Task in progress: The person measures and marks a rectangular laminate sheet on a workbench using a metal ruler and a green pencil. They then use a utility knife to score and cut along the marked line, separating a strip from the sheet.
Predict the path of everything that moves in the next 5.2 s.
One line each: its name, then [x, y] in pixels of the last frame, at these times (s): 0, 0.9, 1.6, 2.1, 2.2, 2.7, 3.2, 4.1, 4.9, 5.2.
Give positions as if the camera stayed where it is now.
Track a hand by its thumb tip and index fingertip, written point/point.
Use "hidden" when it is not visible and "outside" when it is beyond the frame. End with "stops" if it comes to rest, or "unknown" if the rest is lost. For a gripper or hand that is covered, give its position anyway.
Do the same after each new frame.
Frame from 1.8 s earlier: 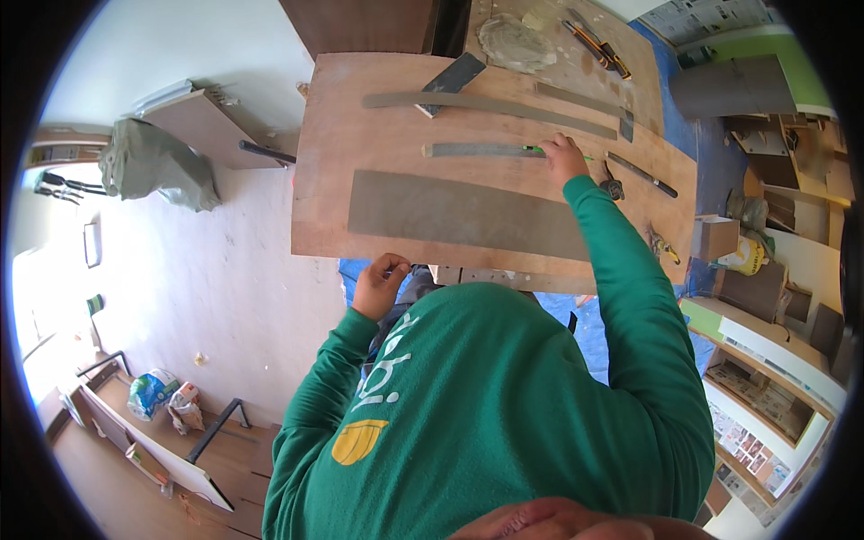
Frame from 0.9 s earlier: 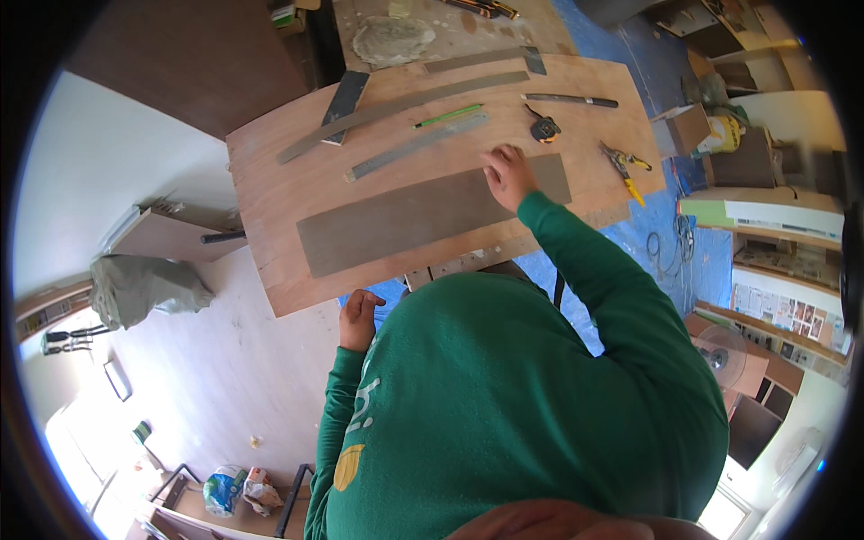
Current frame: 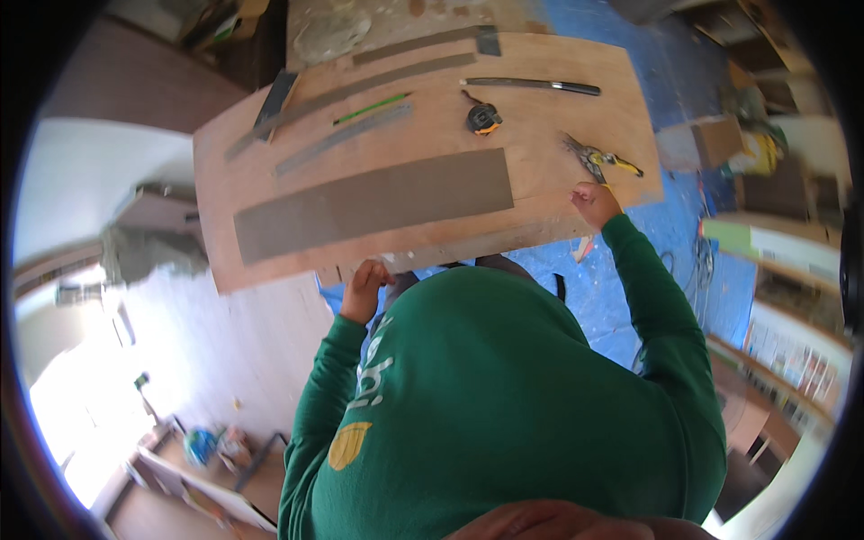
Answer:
wide gray-brown laminate sheet: [374, 202] [374, 202] [374, 202] [374, 202] [354, 196] [350, 217] [351, 221] [401, 208] [430, 210] [432, 213]
yellow-handled tin snips: [594, 159] [594, 159] [594, 159] [594, 159] [594, 159] [595, 162] [607, 174] [530, 235] [507, 235] [501, 242]
left hand: [380, 266]/[388, 276] [460, 227]/[460, 218] [437, 213]/[437, 208] [430, 201]/[414, 228] [428, 200]/[411, 230] [426, 241]/[434, 255] [454, 234]/[457, 240] [466, 231]/[482, 235] [466, 229]/[482, 228] [468, 232]/[480, 225]
right hand: [571, 196]/[578, 198] [498, 200]/[491, 200] [505, 194]/[495, 194] [602, 173]/[608, 144] [602, 184]/[612, 147] [607, 206]/[612, 154] [601, 191]/[601, 186] [572, 245]/[564, 228] [553, 232]/[558, 222] [553, 234]/[557, 226]

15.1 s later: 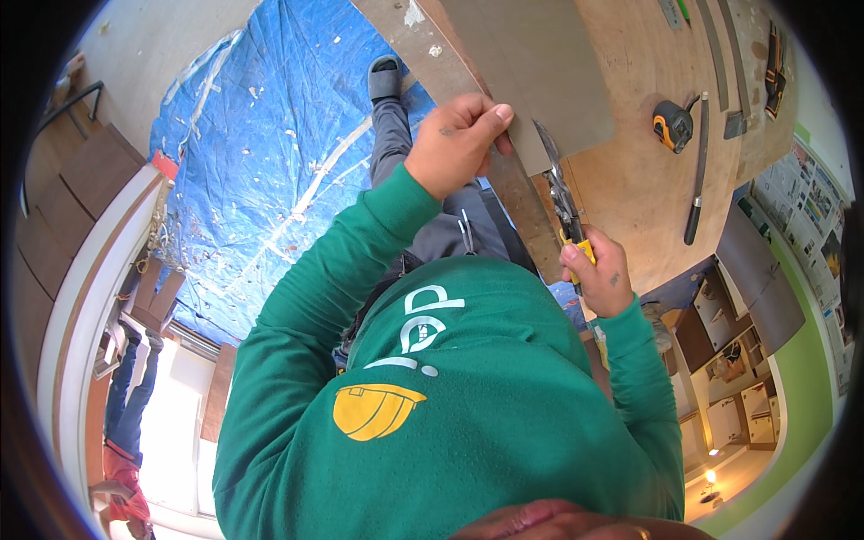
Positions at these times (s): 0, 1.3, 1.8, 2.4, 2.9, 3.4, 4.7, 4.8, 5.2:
right hand: [561, 244]/[562, 246] [559, 241]/[557, 242] [557, 245]/[557, 246] [556, 235]/[555, 235] [554, 232]/[552, 230] [566, 238]/[566, 236] [561, 234]/[557, 230] stops

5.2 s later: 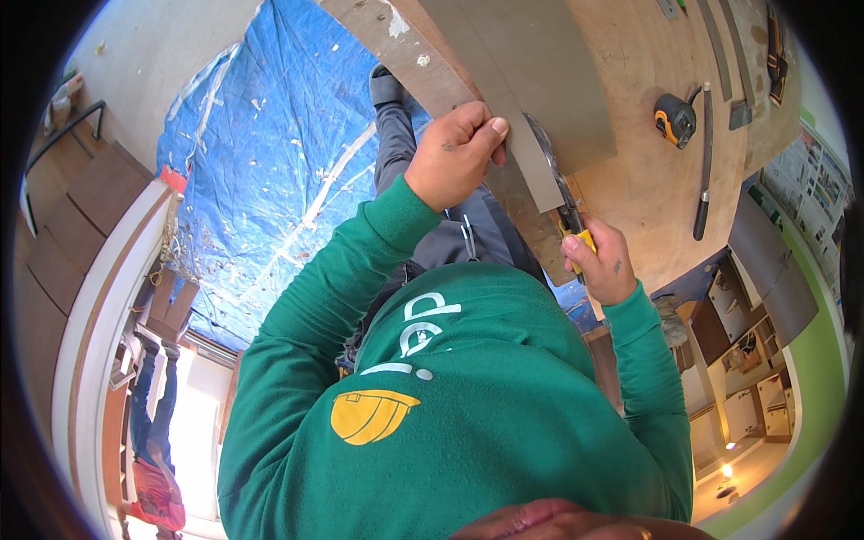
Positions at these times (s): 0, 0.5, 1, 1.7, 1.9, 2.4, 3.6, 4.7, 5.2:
yellow-handled tin snips: [567, 208] [568, 209] [569, 209] [568, 206] [567, 202] [566, 197] [567, 195] [562, 182] [572, 190]
left hand: [500, 122]/[497, 140] [498, 109]/[500, 134] [500, 112]/[498, 134] [501, 115]/[501, 137] [505, 118]/[503, 141] [504, 119]/[502, 143] [496, 105]/[490, 135] [500, 116]/[504, 134] [492, 102]/[495, 124]
right hand: [564, 238]/[561, 234] [564, 238]/[564, 235] [563, 238]/[565, 244] [560, 237]/[560, 239] [558, 235]/[558, 226] [557, 231]/[554, 223] [560, 239]/[557, 229] [554, 222]/[554, 205] [567, 237]/[570, 223]

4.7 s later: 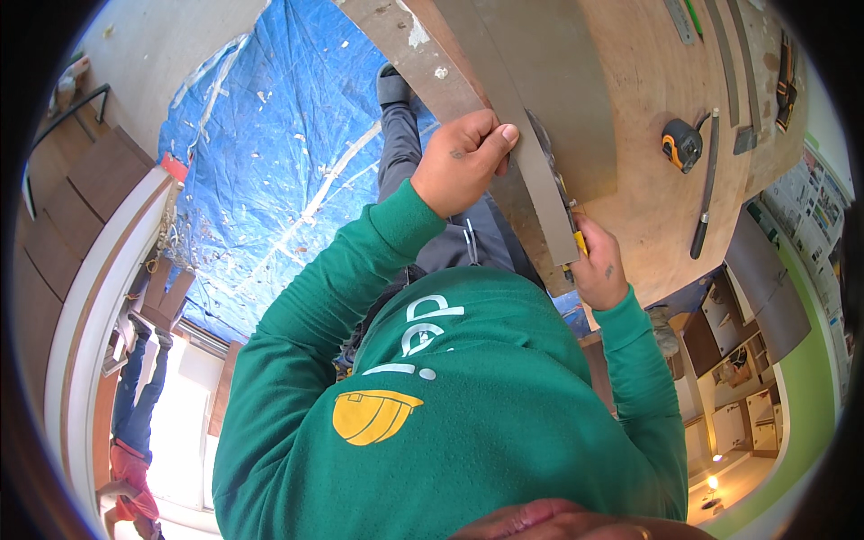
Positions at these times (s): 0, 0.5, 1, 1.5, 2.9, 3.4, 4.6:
left hand: [512, 131]/[514, 148] [505, 116]/[506, 138] [507, 118]/[499, 141] [508, 121]/[498, 144] [508, 128]/[500, 143] [511, 130]/[502, 147] [507, 124]/[495, 140]
right hand: [557, 237]/[558, 220] [568, 252]/[571, 237] [570, 246]/[562, 234] [567, 249]/[564, 231] [573, 236]/[572, 226] stops

